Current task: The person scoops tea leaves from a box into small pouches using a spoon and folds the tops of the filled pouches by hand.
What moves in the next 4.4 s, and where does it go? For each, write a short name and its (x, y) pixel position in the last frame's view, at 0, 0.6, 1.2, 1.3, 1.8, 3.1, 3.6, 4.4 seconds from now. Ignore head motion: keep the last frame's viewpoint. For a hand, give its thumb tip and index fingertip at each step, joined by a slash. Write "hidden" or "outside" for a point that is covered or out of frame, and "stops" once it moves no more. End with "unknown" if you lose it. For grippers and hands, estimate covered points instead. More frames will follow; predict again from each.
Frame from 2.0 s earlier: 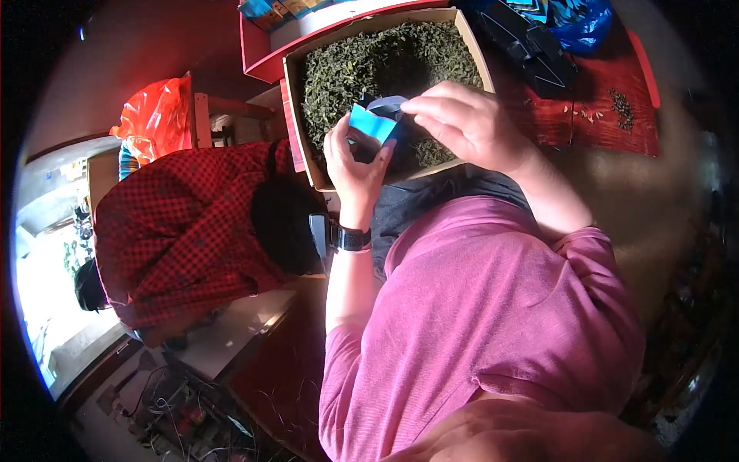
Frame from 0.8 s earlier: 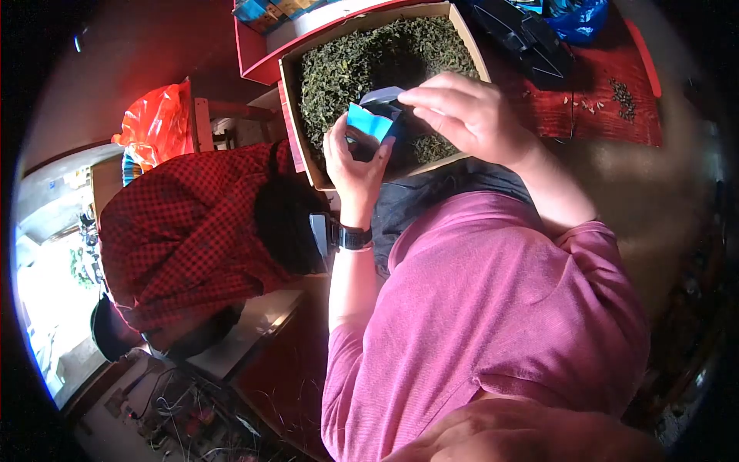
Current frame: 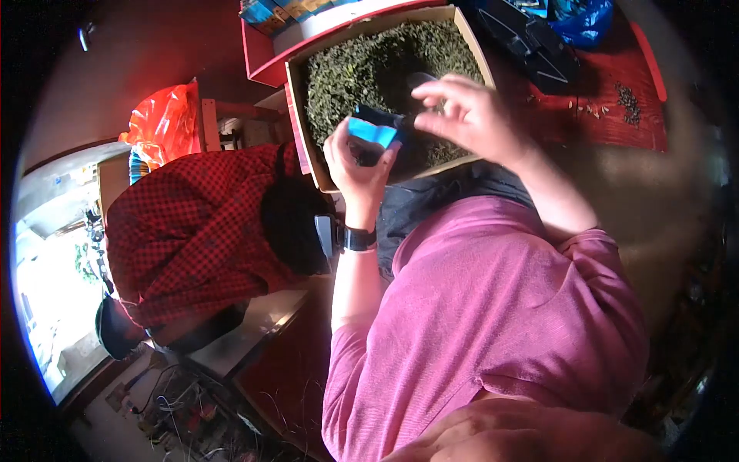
blue and gold tea pouch: (373, 133) (416, 37) (277, 4) (281, 4) outside stops
left hand: (396, 148)/(347, 119) (375, 144)/(343, 124) (357, 145)/(338, 130) (357, 145)/(340, 131) (358, 145)/(345, 131) (390, 143)/(382, 130) (389, 143)/(379, 128) (400, 144)/(354, 112)
right hand: (417, 125)/(416, 95) (424, 27)/(421, 18) outside outside (297, 17)/(285, 6) (587, 90)/(588, 94) outside (494, 33)/(494, 39)

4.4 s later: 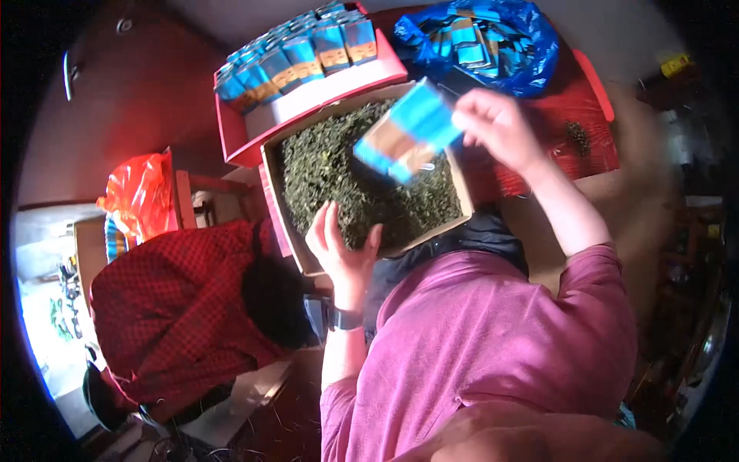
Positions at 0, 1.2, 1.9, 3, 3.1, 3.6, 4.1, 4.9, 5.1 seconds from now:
clear plastic spoon: (425, 166) (425, 166) (425, 166) (425, 166) (425, 166) (425, 166) (413, 165) (395, 162) (393, 157)
blue and gold tea pouch: (404, 135) (398, 155) (398, 132) (384, 217) (382, 217) (388, 212) (388, 208) (352, 214) (356, 211)
blue and gold tea pouch: (416, 125) (495, 41) hidden hidden hidden hidden hidden hidden hidden
left hand: (376, 227)/(334, 202) (373, 223)/(365, 216) (382, 224)/(366, 208) (376, 233)/(362, 206) (375, 234)/(363, 207) (384, 235)/(361, 198) (394, 233)/(358, 200) (373, 222)/(335, 203) (375, 222)/(337, 201)
right hand: (455, 117)/(455, 122) (505, 46)/(510, 32) (402, 116)/(417, 114) (408, 220)/(409, 208) (407, 222)/(407, 209) (396, 240)/(389, 215) (398, 228)/(389, 213) (420, 166)/(419, 153) (417, 165)/(416, 155)

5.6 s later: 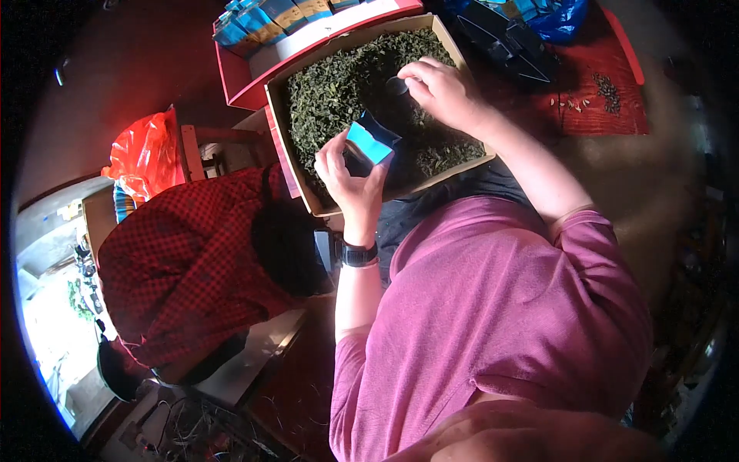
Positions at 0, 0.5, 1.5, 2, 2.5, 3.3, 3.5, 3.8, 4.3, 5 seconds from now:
clear plastic spoon: (397, 85) (410, 112) (417, 93) (418, 88) (388, 107) (416, 85) (397, 98) (388, 99) (413, 118) (379, 117)
right hand: (407, 82)/(404, 76) (419, 95)/(415, 99) (430, 96)/(424, 93) (438, 76)/(427, 76) (419, 119)/(409, 107) (440, 77)/(426, 75) (431, 96)/(417, 89) (419, 112)/(410, 99) (420, 106)/(418, 107) (402, 131)/(384, 125)

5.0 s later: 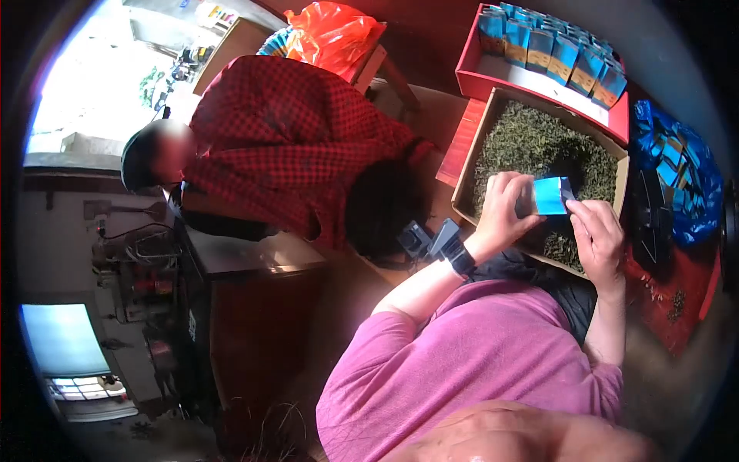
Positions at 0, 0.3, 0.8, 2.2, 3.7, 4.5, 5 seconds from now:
clear plastic spoon: (568, 193) (595, 184) (575, 207) (575, 204) (596, 196) (598, 201) (570, 213)
right hand: (580, 216)/(576, 203) (609, 201)/(607, 189) (591, 201)/(584, 199) (590, 199)/(582, 198) (617, 204)/(608, 196) (605, 215)/(608, 204) (580, 214)/(580, 211)

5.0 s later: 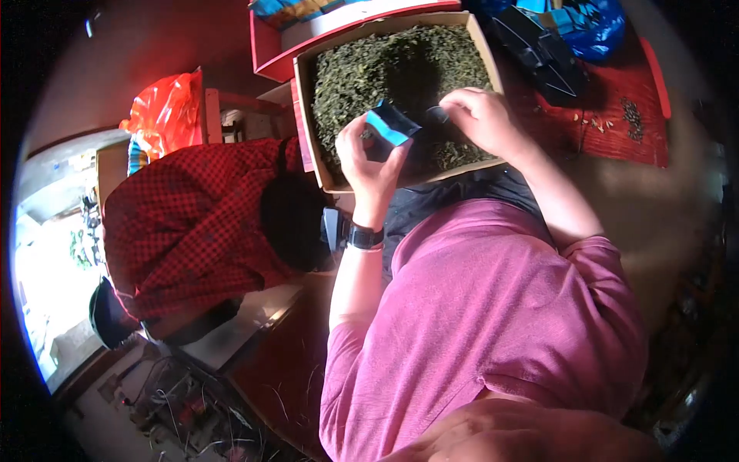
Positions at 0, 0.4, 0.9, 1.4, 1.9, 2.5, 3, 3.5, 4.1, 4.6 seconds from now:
clear plastic spoon: (436, 113) (435, 91) (412, 92) (430, 112) (389, 111) (432, 107) (436, 109) stops
right hand: (447, 107)/(445, 103) (463, 78)/(450, 79) (444, 109)/(435, 95) (450, 98)/(442, 97) (439, 109)/(426, 97) (446, 110)/(440, 83) (457, 108)/(448, 89) (459, 111)/(450, 94) (456, 115)/(447, 101) (462, 113)/(453, 99)

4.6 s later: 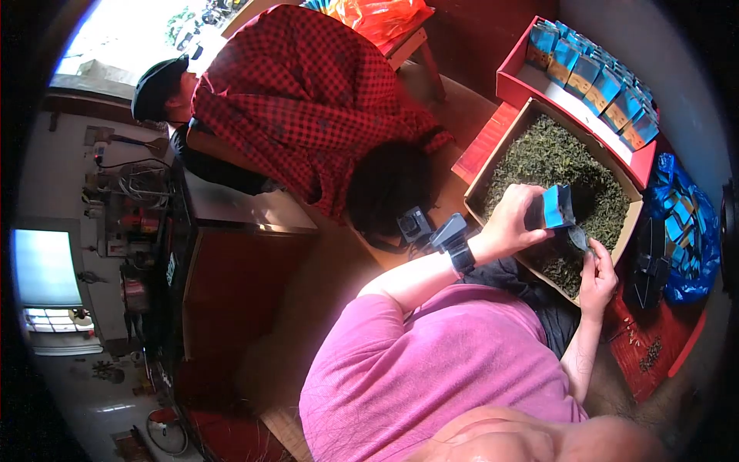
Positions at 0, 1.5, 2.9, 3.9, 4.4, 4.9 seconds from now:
blue and gold tea pouch: (554, 208) (558, 210) (548, 214) (642, 130) stops
left hand: (547, 236)/(542, 190) (550, 243)/(549, 195) (547, 240)/(545, 197) (530, 218)/(534, 186) stops
right hand: (587, 254)/(590, 240) (589, 254)/(592, 241) (578, 261)/(597, 238) (658, 134)/(657, 129) (647, 126)/(646, 113) unknown

